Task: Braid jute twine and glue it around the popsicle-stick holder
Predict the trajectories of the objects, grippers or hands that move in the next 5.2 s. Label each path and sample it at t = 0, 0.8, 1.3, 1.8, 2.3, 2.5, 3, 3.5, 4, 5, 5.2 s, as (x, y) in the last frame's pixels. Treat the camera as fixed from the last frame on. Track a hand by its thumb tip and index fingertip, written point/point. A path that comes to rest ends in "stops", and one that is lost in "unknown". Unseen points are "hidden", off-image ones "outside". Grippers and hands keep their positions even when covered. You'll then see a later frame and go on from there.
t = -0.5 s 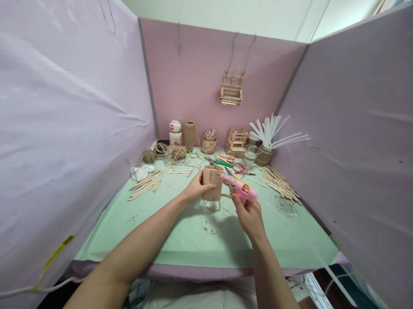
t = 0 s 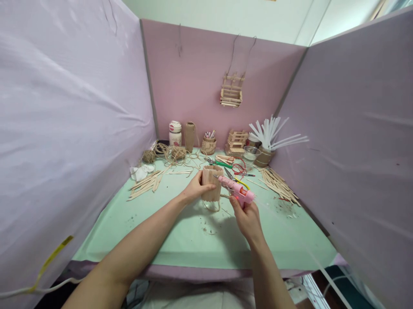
popsicle-stick holder: (212, 184) (212, 183) (212, 183) (212, 183) (212, 183) (212, 183) (211, 183) (211, 183) (210, 180) (191, 166) (190, 166)
pink hot glue gun: (238, 191) (239, 190) (238, 190) (237, 190) (238, 190) (238, 190) (239, 190) (240, 190) (238, 191) (273, 200) (273, 200)
braided jute twine: (225, 197) (225, 197) (225, 197) (225, 197) (225, 197) (225, 197) (225, 197) (225, 197) (225, 197) (218, 194) (215, 193)
left hand: (217, 186)/(214, 170) (218, 187)/(214, 171) (218, 187)/(214, 171) (217, 187)/(214, 171) (217, 186)/(214, 170) (217, 186)/(213, 170) (217, 186)/(213, 171) (217, 185)/(212, 169) (216, 185)/(208, 169) (194, 162)/(190, 159) (194, 162)/(190, 159)
right hand: (232, 196)/(235, 208) (231, 197)/(236, 208) (231, 196)/(236, 208) (230, 197)/(235, 209) (231, 197)/(234, 207) (231, 197)/(234, 208) (232, 197)/(233, 206) (232, 196)/(232, 203) (232, 196)/(231, 191) (229, 192)/(228, 193) (213, 189)/(211, 191)

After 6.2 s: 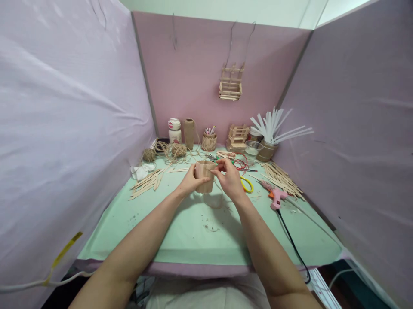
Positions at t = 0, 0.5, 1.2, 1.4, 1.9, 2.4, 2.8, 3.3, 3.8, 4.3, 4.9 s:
popsicle-stick holder: (205, 177) (205, 177) (205, 179) (205, 180) (204, 178) (206, 181) (205, 182) (205, 184) (206, 186) (205, 183) (207, 179)
left hand: (210, 178)/(203, 165) (211, 181)/(204, 166) (210, 176)/(205, 168) (209, 174)/(205, 170) (206, 171)/(203, 167) (207, 172)/(206, 167) (210, 174)/(207, 167) (209, 174)/(208, 170) (207, 172)/(210, 171) (200, 165)/(212, 173) (212, 179)/(211, 166)
right hand: (214, 168)/(216, 163) (214, 170)/(219, 164) (213, 173)/(219, 166) (212, 173)/(219, 167) (215, 172)/(223, 167) (216, 172)/(223, 168) (215, 174)/(221, 168) (215, 173)/(221, 168) (215, 173)/(221, 168) (211, 179)/(215, 171) (209, 178)/(218, 164)

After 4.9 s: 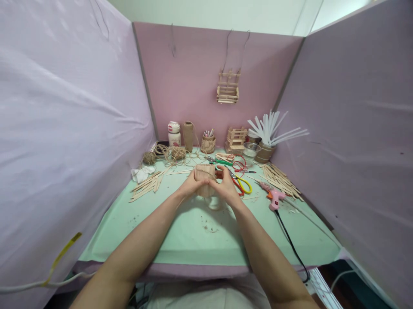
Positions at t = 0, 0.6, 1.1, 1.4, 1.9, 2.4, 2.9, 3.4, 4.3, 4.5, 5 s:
braided jute twine: (213, 175) (212, 175) (214, 173) (213, 174) (214, 175) (214, 175) (214, 174) (213, 176) (215, 177) (215, 177) (218, 184)
left hand: (210, 180)/(209, 168) (206, 176)/(201, 164) (205, 172)/(204, 167) (204, 173)/(202, 167) (209, 176)/(205, 171) (209, 176)/(205, 172) (208, 176)/(206, 172) (210, 176)/(209, 172) (213, 181)/(211, 172) (211, 182)/(212, 172) (206, 178)/(208, 170)
right hand: (207, 179)/(216, 166) (211, 178)/(214, 177) (214, 174)/(215, 177) (215, 175)/(219, 168) (212, 177)/(214, 165) (213, 177)/(214, 165) (213, 177)/(215, 165) (213, 177)/(214, 165) (216, 177)/(220, 163) (216, 178)/(222, 163) (218, 178)/(225, 163)

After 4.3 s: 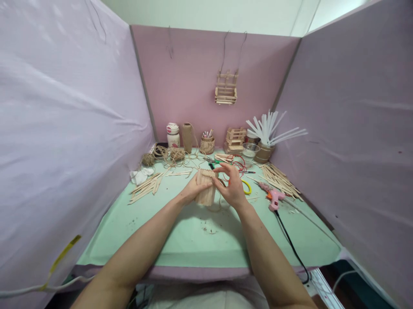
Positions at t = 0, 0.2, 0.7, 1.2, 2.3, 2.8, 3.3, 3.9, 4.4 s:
popsicle-stick holder: (206, 187) (206, 188) (202, 182) (199, 177) (203, 181) stops
pink hot glue gun: (274, 196) (274, 196) (274, 196) hidden (258, 184) (243, 188) (236, 191) (232, 196) (233, 195)
braided jute twine: (214, 178) (214, 178) (217, 185) (218, 186) (218, 187) (219, 187) (215, 190) stops
left hand: (212, 182)/(211, 173) (210, 183)/(211, 173) (205, 179)/(207, 171) (203, 178)/(201, 164) (207, 183)/(208, 166) stops

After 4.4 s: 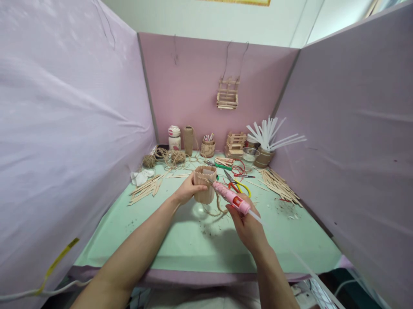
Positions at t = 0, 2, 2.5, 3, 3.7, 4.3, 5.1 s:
popsicle-stick holder: (205, 185) (206, 185) (204, 185) (204, 183) (207, 184) (208, 188) (212, 191)
pink hot glue gun: (234, 199) (239, 198) (263, 195) (266, 199) (271, 206) stops
braided jute twine: (217, 196) (217, 195) (215, 193) (217, 191) (219, 182) (220, 184) (217, 181)
right hand: (229, 205)/(229, 201) (234, 204)/(232, 194) (257, 193)/(256, 201) unknown

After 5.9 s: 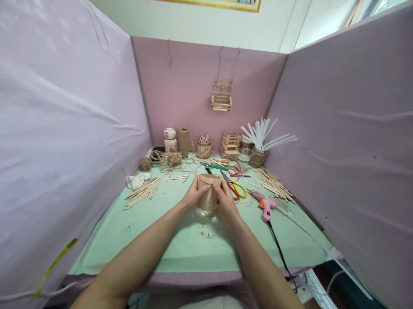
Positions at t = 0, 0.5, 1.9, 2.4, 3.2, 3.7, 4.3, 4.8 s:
popsicle-stick holder: (208, 192) (213, 191) (210, 193) (206, 188) (205, 182) (203, 180) (203, 180) (206, 183)
pink hot glue gun: (266, 204) (266, 204) (266, 204) (266, 204) (264, 203) (266, 202) (268, 187) (247, 192)
left hand: (211, 184)/(208, 177) (217, 194)/(209, 173) (216, 196)/(212, 175) (211, 187)/(208, 174) (209, 188)/(204, 171) (208, 187)/(201, 168) (207, 183)/(202, 169) (210, 186)/(205, 170)
right hand: (215, 184)/(212, 179) (215, 184)/(219, 178) (217, 186)/(215, 170) (221, 185)/(228, 172) (261, 195)/(267, 200) (260, 207)/(266, 216) (260, 195)/(263, 199) (239, 196)/(235, 199)

